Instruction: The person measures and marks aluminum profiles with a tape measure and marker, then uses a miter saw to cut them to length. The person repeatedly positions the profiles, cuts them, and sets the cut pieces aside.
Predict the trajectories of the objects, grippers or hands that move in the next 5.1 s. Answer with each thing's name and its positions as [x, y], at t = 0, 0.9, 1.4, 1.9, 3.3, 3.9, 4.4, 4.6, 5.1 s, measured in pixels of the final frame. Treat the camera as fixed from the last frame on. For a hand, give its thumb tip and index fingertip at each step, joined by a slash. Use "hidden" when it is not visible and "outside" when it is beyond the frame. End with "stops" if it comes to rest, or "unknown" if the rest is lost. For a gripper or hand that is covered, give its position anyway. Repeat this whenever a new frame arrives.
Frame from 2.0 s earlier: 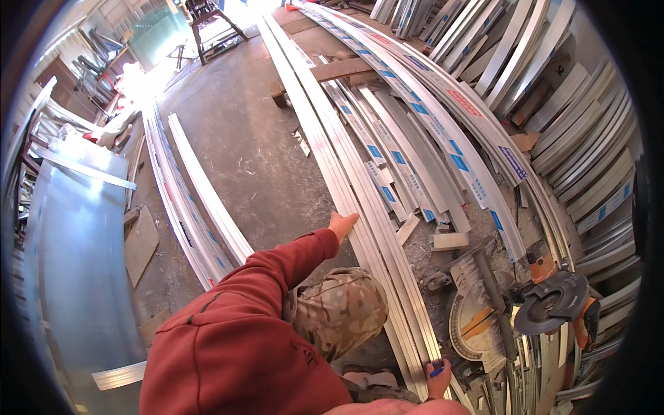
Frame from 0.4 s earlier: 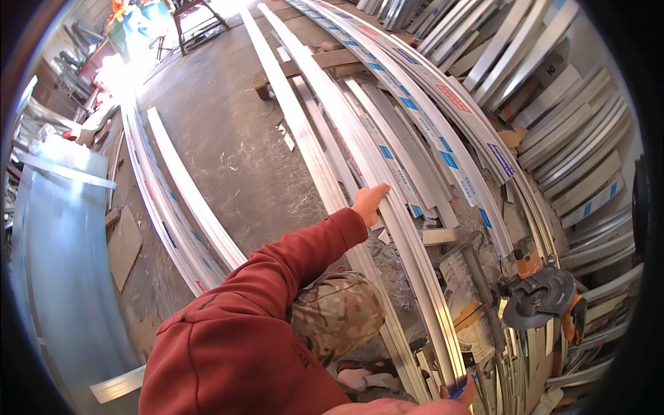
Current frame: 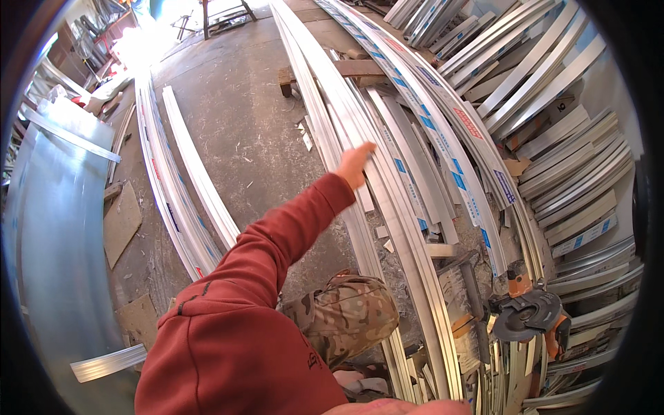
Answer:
shorter silver aluminum profile: [358, 135] [323, 101] [325, 95] [261, 139] [335, 141] stops
long silver aluminum profile with labels: [363, 249] [363, 249] [363, 249] [363, 249] [399, 296] [437, 290] [453, 327] [458, 319] [456, 325]
blue marker: [452, 375] [457, 228] [504, 357] [471, 387] [418, 399] [443, 348] [453, 397] [456, 390] [459, 398]
left hand: [372, 146]/[374, 150] [345, 119]/[350, 120] [349, 113]/[352, 119] [278, 198]/[271, 194] [366, 191]/[367, 195] [405, 194]/[405, 200] [381, 134]/[381, 139] [383, 140]/[384, 145] [379, 136]/[380, 141]
right hand: [454, 407]/[461, 400] [441, 208]/[464, 188] [499, 335]/[510, 319] [470, 368]/[479, 359] [405, 397]/[431, 389] [434, 342]/[458, 337] [455, 382]/[467, 396] [464, 378]/[467, 390] [470, 384]/[468, 397]

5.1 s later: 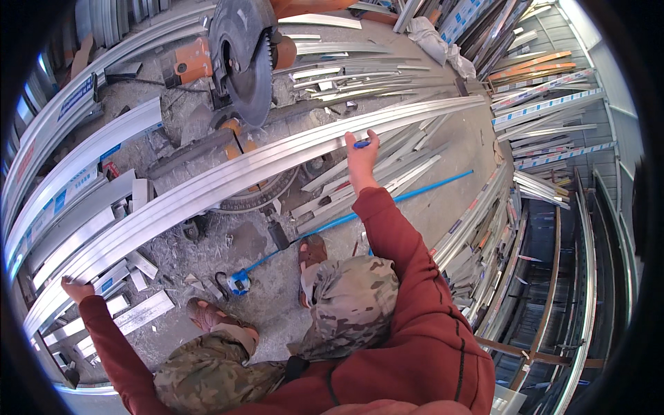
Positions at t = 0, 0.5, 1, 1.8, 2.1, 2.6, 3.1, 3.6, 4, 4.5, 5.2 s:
long silver aluminum profile with labels: [241, 171] [234, 150] [223, 153] [228, 152] [234, 153] [223, 152] [211, 144] [224, 132] [218, 132] stops
blue marker: [362, 144] [330, 132] [310, 129] [325, 128] [334, 129] [336, 128] [378, 215] [377, 282] [342, 269] [344, 269] hidden
left hand: [62, 278]/[66, 273] [86, 255]/[72, 249] [69, 259]/[72, 256] [74, 248]/[78, 238] [81, 242]/[84, 235] [83, 235]/[93, 231] [81, 227]/[100, 236] [135, 224]/[130, 241] [151, 266]/[141, 278] [155, 264]/[146, 276] [142, 330]/[148, 316]
right hand: [343, 130]/[364, 128] [315, 123]/[334, 117] [299, 128]/[316, 120] [313, 123]/[329, 117] [321, 123]/[336, 117] [321, 130]/[334, 118] [373, 217]/[387, 201] [371, 286]/[377, 277] [337, 273]/[339, 277] [339, 270]/[344, 269] [443, 234]/[434, 250]

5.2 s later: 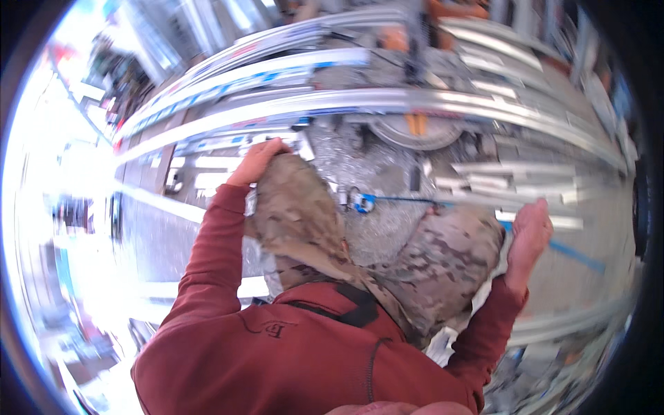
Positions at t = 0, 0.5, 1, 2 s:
left hand: [278, 146]/[286, 153] [310, 245]/[300, 214] [315, 242]/[311, 214] [317, 156]/[309, 158]
right hand: [532, 205]/[521, 221] [120, 372]/[125, 342] [117, 378]/[111, 340] [454, 258]/[459, 248]

